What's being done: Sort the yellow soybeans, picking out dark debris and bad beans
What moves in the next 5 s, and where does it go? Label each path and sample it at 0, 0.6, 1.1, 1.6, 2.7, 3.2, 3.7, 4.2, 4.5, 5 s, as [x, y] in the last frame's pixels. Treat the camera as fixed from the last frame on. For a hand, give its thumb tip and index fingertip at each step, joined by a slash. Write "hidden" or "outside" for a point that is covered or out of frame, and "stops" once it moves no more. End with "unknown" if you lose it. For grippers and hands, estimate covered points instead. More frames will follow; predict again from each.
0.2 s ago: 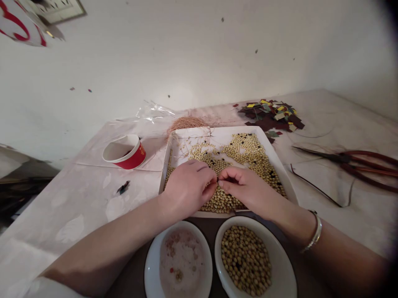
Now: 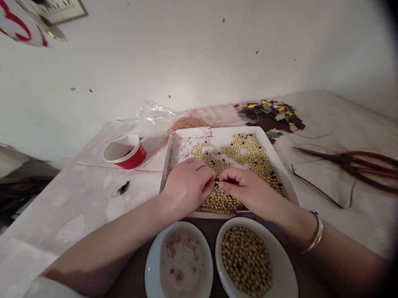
left hand: [213, 179]/[211, 183] [214, 181]/[214, 182] [217, 181]/[217, 181] [218, 180]/[217, 181] [216, 183]/[217, 185] [208, 184]/[205, 185] [207, 189]/[204, 192] [218, 182]/[216, 184] [216, 178]/[213, 180] [216, 179]/[213, 181]

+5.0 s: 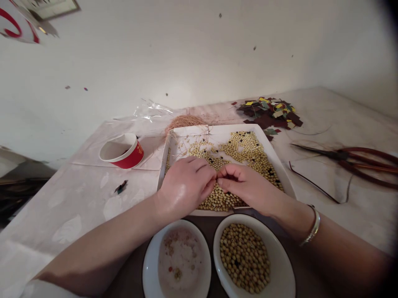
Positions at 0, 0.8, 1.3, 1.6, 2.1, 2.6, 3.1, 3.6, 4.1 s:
left hand: [213, 177]/[211, 179] [204, 183]/[201, 185] [205, 183]/[201, 186] [219, 183]/[214, 186] [215, 176]/[211, 177] [228, 197]/[223, 201] [205, 182]/[202, 184] [204, 187]/[201, 190] [205, 189]/[202, 192]
right hand: [219, 181]/[218, 185] [221, 176]/[221, 181] [220, 177]/[221, 182] [220, 181]/[217, 183] [219, 181]/[221, 187] [221, 175]/[221, 177] stops

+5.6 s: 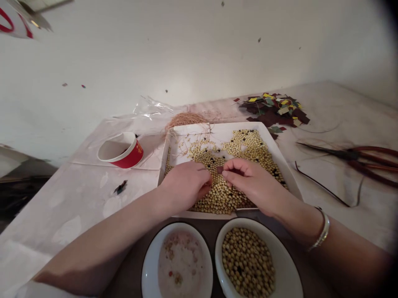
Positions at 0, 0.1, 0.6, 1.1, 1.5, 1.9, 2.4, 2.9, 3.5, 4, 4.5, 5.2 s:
small dark brown square scrap: [220, 170] [220, 169] [219, 170] [219, 170] [221, 168] [221, 166] [217, 174] [217, 176] [219, 179] stops
left hand: [210, 185]/[207, 185] [210, 186]/[206, 187] [211, 188]/[209, 189] [214, 188]/[209, 187] [217, 188]/[219, 177] [218, 187]/[214, 185] [216, 180]/[214, 179] [213, 178]/[215, 181] [215, 179]/[216, 183] stops
right hand: [223, 174]/[222, 178] [223, 174]/[222, 177] [223, 175]/[223, 179] [222, 174]/[222, 177] [223, 171]/[223, 176] [224, 170]/[224, 175] [221, 177]/[221, 183] [242, 168]/[237, 166] [231, 172]/[229, 178] [223, 181]/[225, 188] [228, 181]/[227, 187] [250, 169]/[247, 170]

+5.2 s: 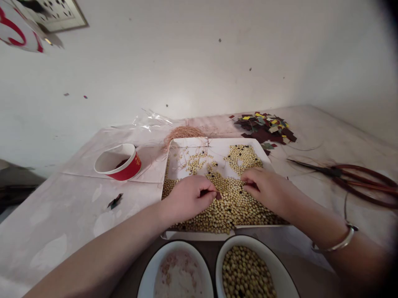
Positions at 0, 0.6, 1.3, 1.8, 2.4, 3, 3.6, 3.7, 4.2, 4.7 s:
left hand: [214, 194]/[216, 200] [214, 196]/[216, 201] [213, 197]/[216, 201] [215, 197]/[214, 207] [215, 199]/[213, 208] [214, 197]/[217, 204] [217, 200]/[218, 206] [217, 200]/[216, 207] [220, 201]/[217, 207] [222, 201]/[215, 205]
right hand: [247, 184]/[244, 185] [240, 187]/[238, 190] [233, 190]/[233, 194] [225, 201]/[225, 206] [226, 202]/[224, 206] [225, 200]/[222, 197] [223, 203]/[227, 205] [224, 202]/[227, 205] stops

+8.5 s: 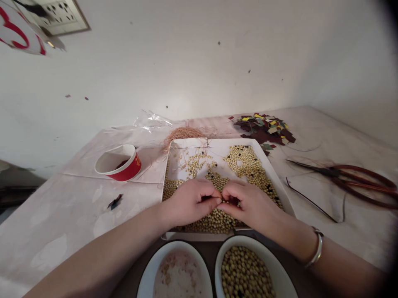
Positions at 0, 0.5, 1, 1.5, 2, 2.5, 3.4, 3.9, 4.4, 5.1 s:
left hand: [217, 201]/[219, 209] [220, 202]/[221, 210] [223, 210]/[221, 211] [220, 206]/[220, 208] [217, 205]/[220, 206] [217, 200]/[217, 203] [216, 200]/[218, 204] stops
right hand: [223, 204]/[229, 205] [223, 205]/[230, 208] [221, 209]/[229, 211] [223, 207]/[227, 208] [223, 204]/[229, 207] [225, 202]/[227, 205] [224, 202]/[225, 203] [227, 200]/[224, 203] [228, 196]/[231, 204] [245, 188]/[246, 189]

